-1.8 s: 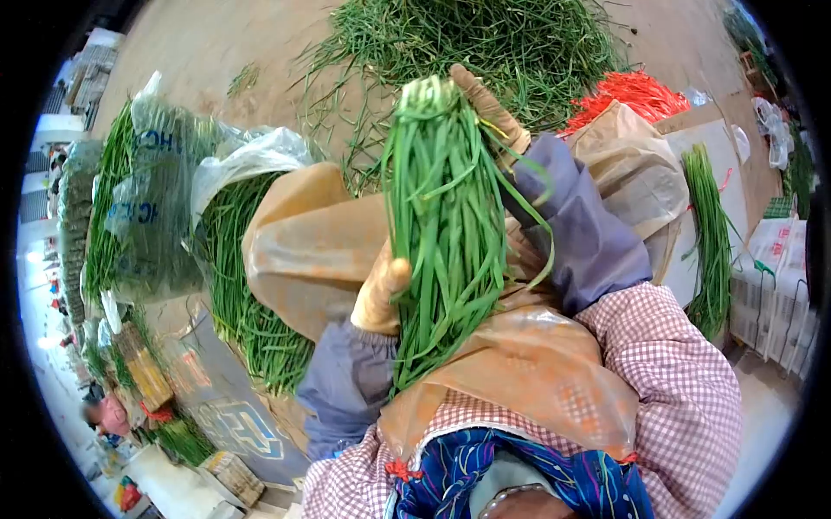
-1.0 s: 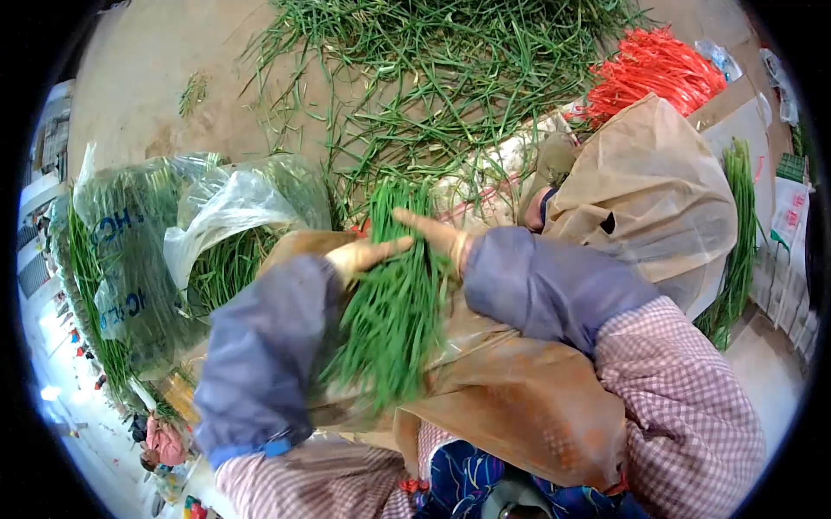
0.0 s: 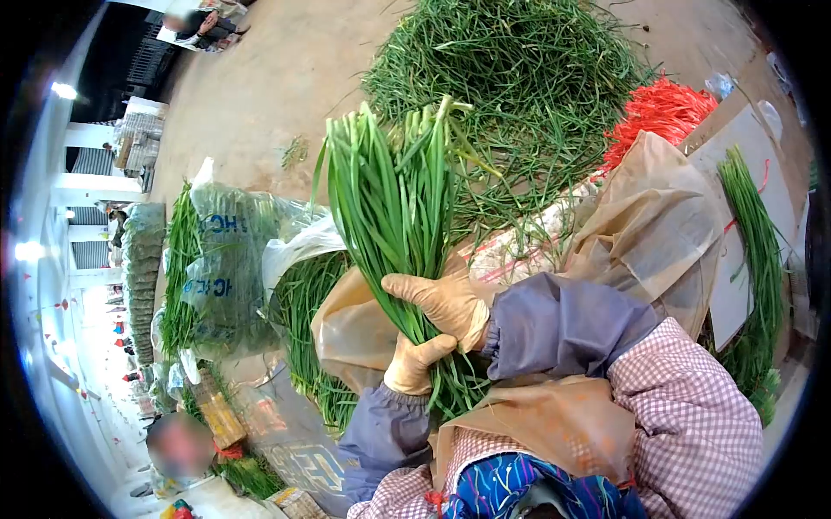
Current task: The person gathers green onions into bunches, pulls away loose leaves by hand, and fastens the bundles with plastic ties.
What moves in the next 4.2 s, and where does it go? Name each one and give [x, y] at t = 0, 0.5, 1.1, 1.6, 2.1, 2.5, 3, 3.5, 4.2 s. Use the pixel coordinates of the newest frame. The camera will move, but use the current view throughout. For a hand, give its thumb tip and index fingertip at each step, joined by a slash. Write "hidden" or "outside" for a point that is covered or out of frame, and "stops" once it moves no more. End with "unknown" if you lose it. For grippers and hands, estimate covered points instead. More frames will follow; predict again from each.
bunch of green onions: [403, 247] [365, 313] [360, 346] [371, 348] [373, 347] [375, 344] [380, 345] stops
left hand: [452, 340]/[445, 293] [402, 403]/[398, 388] [395, 423]/[396, 404] [395, 430]/[406, 412] [400, 425]/[409, 412] [403, 422]/[409, 421] [410, 422]/[411, 412] stops
right hand: [387, 285]/[386, 264] [415, 200]/[388, 210] [384, 329]/[363, 297] [433, 118]/[436, 120] [436, 300]/[426, 287] [481, 190]/[478, 184] [468, 185]/[464, 178] [412, 202]/[404, 197] [479, 190]/[478, 184]

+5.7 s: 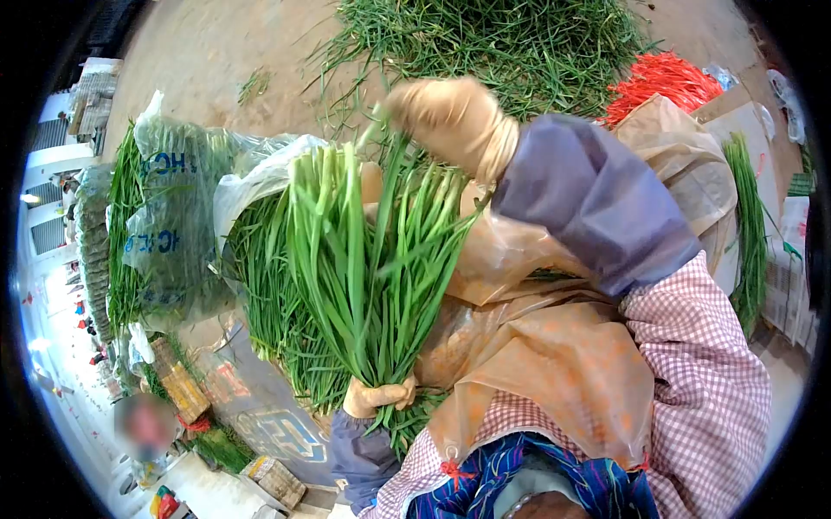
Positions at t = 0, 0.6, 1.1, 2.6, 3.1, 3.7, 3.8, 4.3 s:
bunch of green onions: [373, 279] [377, 285] [394, 281] [442, 285] [446, 287] [457, 292] [455, 292] [439, 300]
left hand: [400, 393]/[409, 371] [409, 391]/[406, 364] [414, 390]/[408, 357] [425, 378]/[402, 335] [427, 378]/[398, 332] [433, 382]/[398, 332] [434, 381]/[399, 332] [406, 381]/[369, 336]
right hand: [407, 108]/[393, 103] [391, 234]/[369, 218] [451, 72]/[446, 69] [461, 192]/[452, 140] [547, 64]/[547, 46] [546, 108]/[547, 102] [563, 105]/[559, 97] [482, 204]/[478, 206]

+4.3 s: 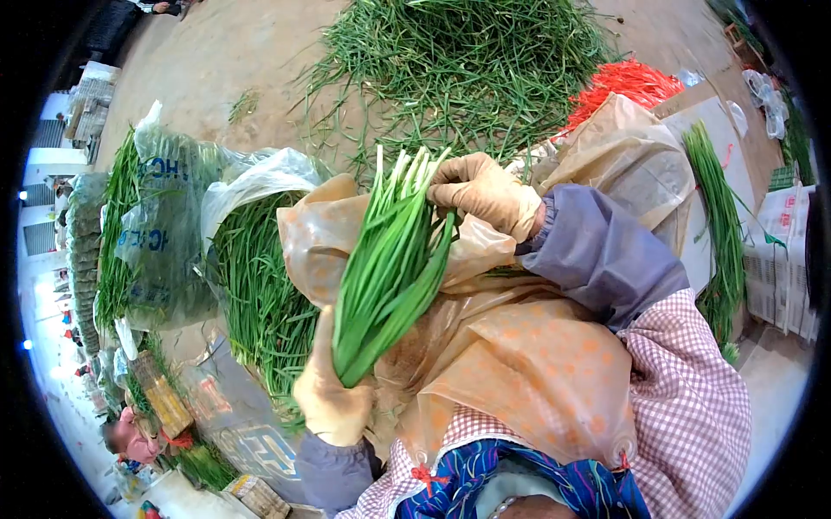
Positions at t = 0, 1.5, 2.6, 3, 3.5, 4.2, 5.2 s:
bunch of green onions: [390, 279] [411, 289] [417, 278] [417, 278] [418, 281] [413, 282] [431, 280]
left hand: [362, 361]/[325, 309] [376, 364]/[333, 313] [384, 358]/[345, 318] [382, 357]/[343, 318] [383, 354]/[345, 318] [383, 361]/[342, 327] [453, 282]/[367, 208]
right hand: [428, 193]/[426, 197] [438, 156]/[439, 176] [473, 137]/[474, 121] [518, 75]/[526, 65] [480, 163]/[477, 153] [483, 239]/[440, 212] [455, 209]/[403, 209]

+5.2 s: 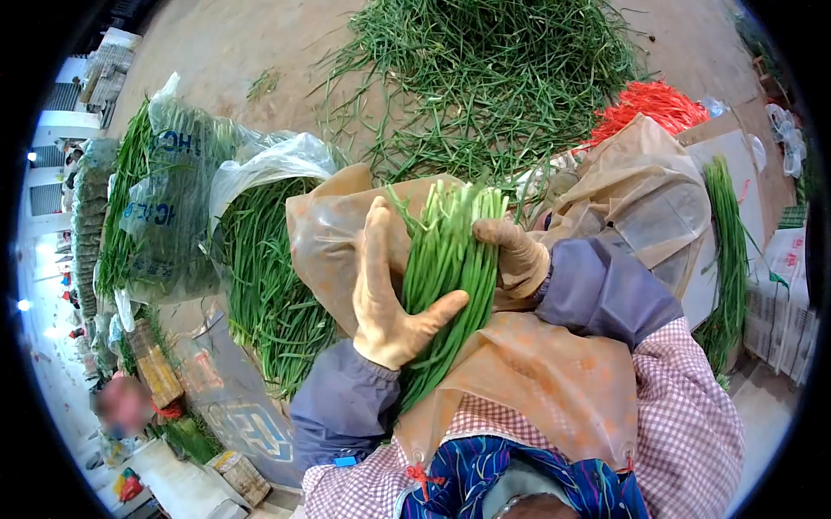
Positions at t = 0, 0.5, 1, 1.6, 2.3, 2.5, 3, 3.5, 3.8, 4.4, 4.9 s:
bunch of green onions: [444, 292] [460, 290] [461, 284] [464, 283] [464, 279] [465, 282] [465, 278] [482, 288] [487, 279] [472, 283] [471, 278]
left hand: [465, 295]/[386, 211] [482, 295]/[475, 241] [480, 289]/[468, 241] [482, 285]/[468, 245] [482, 285]/[474, 242] [481, 286]/[476, 240] [463, 286]/[471, 230] [494, 285]/[474, 231] [480, 260]/[485, 234] [470, 259]/[478, 235] [463, 259]/[473, 237]
right hand: [478, 224]/[423, 215] [512, 210]/[489, 150] [506, 198]/[488, 160] [487, 168]/[475, 123] [468, 181]/[452, 150] [450, 230]/[440, 211] [574, 135]/[550, 120] [508, 230]/[474, 202] [526, 243]/[490, 204] [507, 239]/[504, 217] [563, 158]/[556, 161]

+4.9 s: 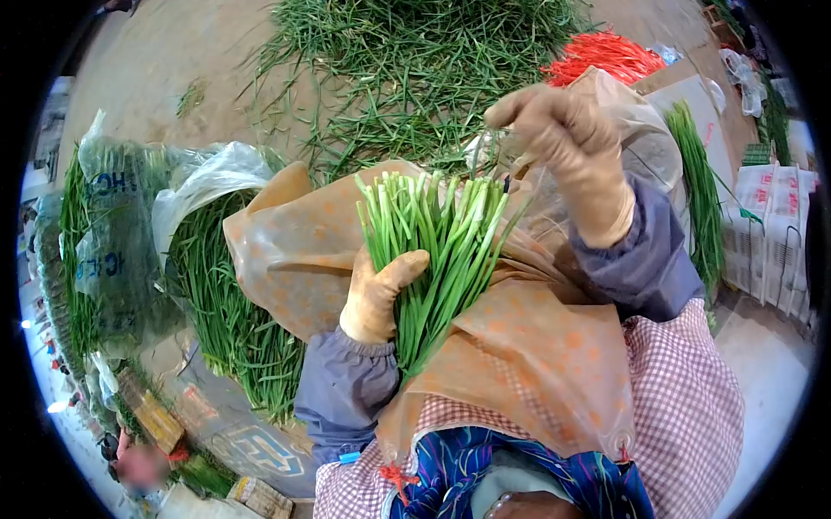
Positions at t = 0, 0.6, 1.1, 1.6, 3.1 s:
bunch of green onions: [432, 275] [433, 271] [450, 270] [454, 272] [761, 186]
left hand: [420, 257]/[427, 227] [425, 255]/[425, 219] [468, 272]/[449, 207] [485, 271]/[479, 221] [772, 143]/[753, 128]
right hand: [523, 128]/[512, 132] [520, 57]/[496, 60] [481, 210]/[449, 159] [447, 178]/[434, 169] [758, 212]/[742, 153]

